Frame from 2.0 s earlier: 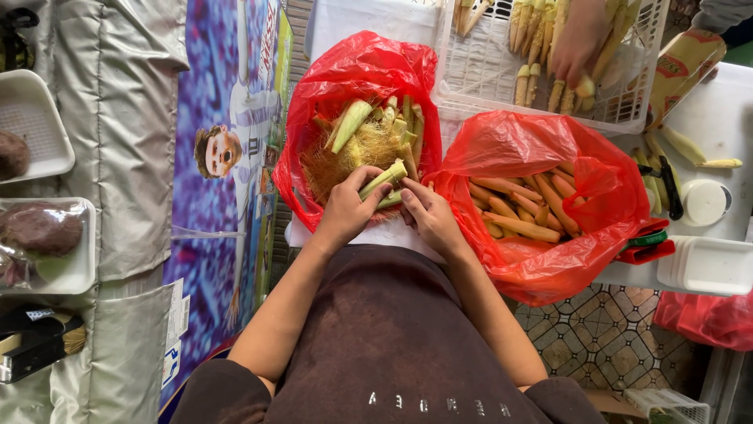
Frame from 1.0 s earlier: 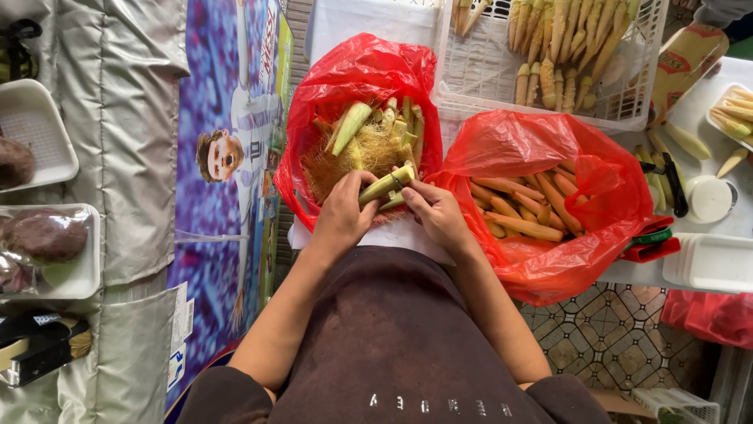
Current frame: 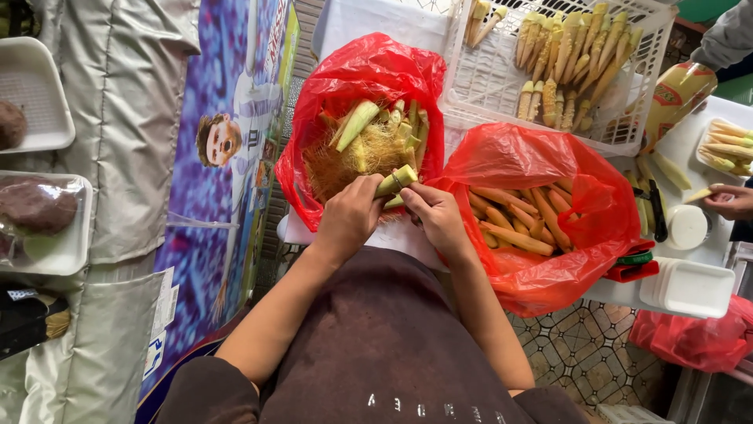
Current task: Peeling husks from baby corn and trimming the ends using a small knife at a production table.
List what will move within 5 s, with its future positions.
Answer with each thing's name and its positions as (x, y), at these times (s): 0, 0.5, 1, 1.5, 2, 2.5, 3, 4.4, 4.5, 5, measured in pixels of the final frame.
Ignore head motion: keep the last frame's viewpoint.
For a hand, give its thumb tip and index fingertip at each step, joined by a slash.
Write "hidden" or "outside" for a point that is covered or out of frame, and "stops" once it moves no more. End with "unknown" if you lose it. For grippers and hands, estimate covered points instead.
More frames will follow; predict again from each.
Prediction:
baby corn ear: (394, 181) (391, 182) (391, 183) (391, 187) (393, 194) (377, 190) (386, 182) (397, 191) (384, 187) (374, 168)
small knife with green handle: (397, 180) (393, 181) (398, 186) (399, 193) (405, 206) (427, 208) (417, 203) (419, 205) (424, 203) (425, 200)
left hand: (383, 200)/(382, 180) (384, 202)/(383, 181) (385, 194)/(390, 181) (391, 201)/(386, 188) (393, 204)/(395, 189) (375, 197)/(388, 191) (385, 188)/(386, 177) (395, 198)/(398, 191) (378, 179)/(388, 183) (371, 160)/(365, 138)
right hand: (407, 190)/(402, 204) (400, 190)/(393, 199) (408, 196)/(403, 183) (403, 204)/(407, 186) (407, 216)/(409, 194) (427, 217)/(423, 192) (415, 213)/(406, 180) (424, 213)/(412, 189) (425, 211)/(411, 185) (430, 218)/(420, 184)

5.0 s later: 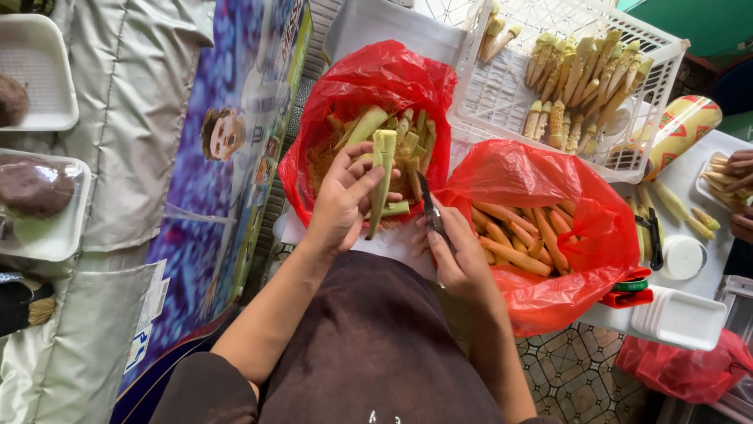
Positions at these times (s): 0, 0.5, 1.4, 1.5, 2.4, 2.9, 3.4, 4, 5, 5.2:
baby corn ear: (381, 177) (397, 181) (384, 167) (381, 163) (390, 154) (392, 162) (394, 156) (383, 148) (344, 148) (335, 136)
small knife with green handle: (431, 212) (419, 204) (399, 182) (394, 186) (413, 152) (432, 154) (434, 150) (435, 149) (426, 174) (430, 174)
left hand: (379, 168)/(375, 145) (398, 173)/(395, 152) (378, 170)/(377, 151) (372, 165)/(370, 148) (390, 155)/(384, 135) (386, 155)/(383, 136) (386, 156)/(379, 141) (381, 154)/(385, 143) (347, 152)/(341, 140) (340, 142)/(333, 129)
right hand: (434, 231)/(426, 196) (425, 226)/(426, 181) (408, 231)/(401, 189) (404, 237)/(397, 193) (392, 164)/(400, 155) (412, 152)/(414, 164) (402, 158)/(412, 154) (392, 154)/(408, 150) (401, 172)/(411, 173) (406, 174)/(416, 175)

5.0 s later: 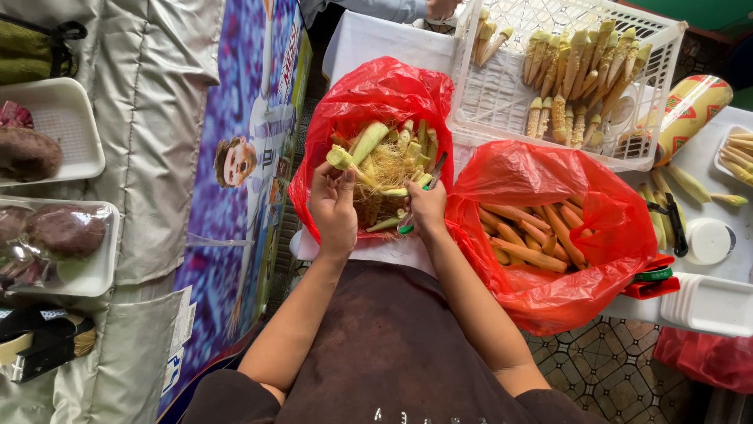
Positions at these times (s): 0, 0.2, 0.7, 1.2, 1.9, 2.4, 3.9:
baby corn ear: (348, 166) (338, 155) (369, 152) (389, 165) (389, 191) (388, 193) (381, 196)
small knife with green handle: (432, 180) (436, 181) (427, 169) (420, 181) (423, 184) (419, 183) (411, 192)
left hand: (351, 170)/(345, 159) (343, 161)/(336, 149) (382, 158)/(371, 148) (400, 168)/(389, 160) (395, 196)/(392, 170) (401, 194)/(395, 186) (387, 177)/(382, 165)
right hand: (408, 181)/(417, 181) (412, 182)/(423, 183) (403, 176)/(412, 164) (399, 184)/(404, 176) (405, 198)/(405, 181) (403, 189)/(408, 180) (387, 193)/(390, 188)

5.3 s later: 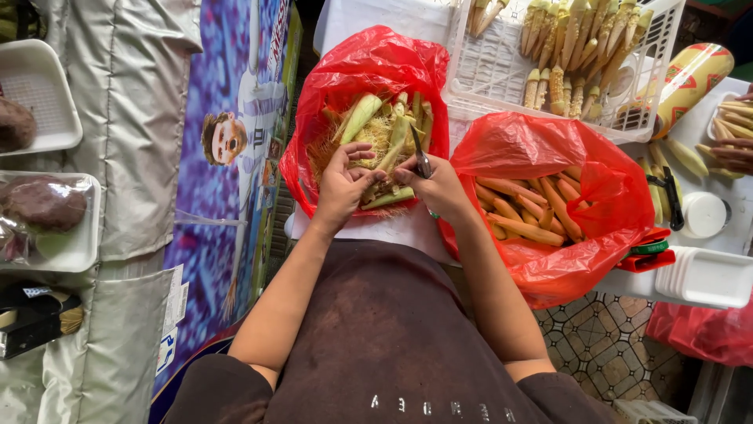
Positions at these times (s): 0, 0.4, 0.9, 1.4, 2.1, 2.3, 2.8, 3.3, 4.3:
baby corn ear: (376, 179) (371, 181) (356, 175) (357, 174) (387, 160) (392, 161) (384, 165) (384, 174) (372, 164)
small knife with green handle: (421, 161) (409, 170) (427, 156) (417, 151) (433, 146) (430, 152) (426, 151) stops
left hand: (383, 171)/(366, 145) (378, 164)/(365, 141) (367, 161)/(354, 146) (367, 156)/(362, 147) (388, 170)/(378, 147) (389, 173)/(390, 161) (382, 171)/(385, 160) (383, 178)/(392, 164) (378, 159)/(376, 150)
right hand: (392, 171)/(395, 170) (380, 186)/(377, 165) (398, 155)/(399, 156) (389, 156)/(400, 122) (390, 148)/(398, 149) (397, 150)/(399, 154) (394, 154)/(398, 147) (395, 155)/(397, 150) (391, 155)/(399, 132)

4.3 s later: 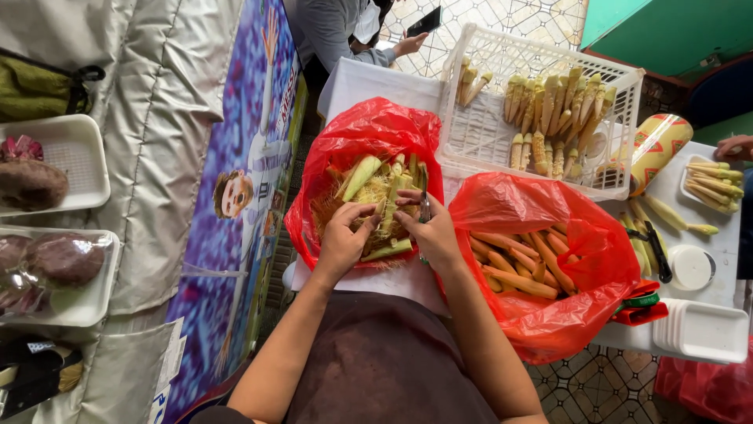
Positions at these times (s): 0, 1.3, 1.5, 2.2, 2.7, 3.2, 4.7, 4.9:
small knife with green handle: (425, 204) (426, 200) (422, 206) (420, 204) (417, 204) (415, 203) (404, 217) (422, 207)
left hand: (379, 216)/(377, 207) (382, 220)/(379, 212) (378, 215)/(377, 210) (381, 216)/(379, 210) (381, 219)/(375, 211) (381, 214)/(377, 207) (373, 208)/(368, 200) (364, 203)/(366, 195)
right hand: (392, 212)/(399, 191) (401, 199)/(396, 200) (394, 212)/(402, 186) (394, 204)/(400, 191) (393, 203)/(394, 203) (398, 203)/(403, 201) (380, 218)/(380, 215) (400, 204)/(399, 210)

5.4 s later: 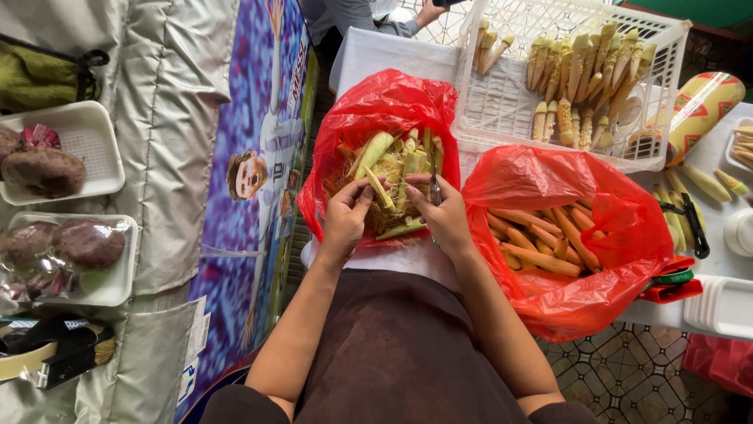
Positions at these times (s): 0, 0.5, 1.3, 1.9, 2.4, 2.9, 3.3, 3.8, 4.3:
baby corn ear: (379, 190) (394, 194) (390, 190) (374, 181) (368, 183) (379, 186) (378, 172) (413, 171) (393, 177)
small knife with green handle: (435, 190) (423, 190) (418, 190) (448, 178) (422, 183) (437, 181) (428, 186) (447, 175) (437, 200)
left hand: (374, 186)/(385, 175) (396, 206)/(392, 183) (392, 196)/(387, 181) (370, 184)/(362, 173) (361, 189)/(354, 166) (364, 186)/(359, 165) (369, 187)/(372, 186) (374, 209)/(376, 203) (398, 182)/(395, 181)
right hand: (406, 191)/(409, 178) (395, 190)/(399, 187) (389, 193)/(393, 186) (425, 178)/(420, 189) (417, 189)/(415, 177) (421, 195)/(423, 159) (397, 190)/(399, 168) (416, 179)/(425, 168) (402, 201)/(406, 185)

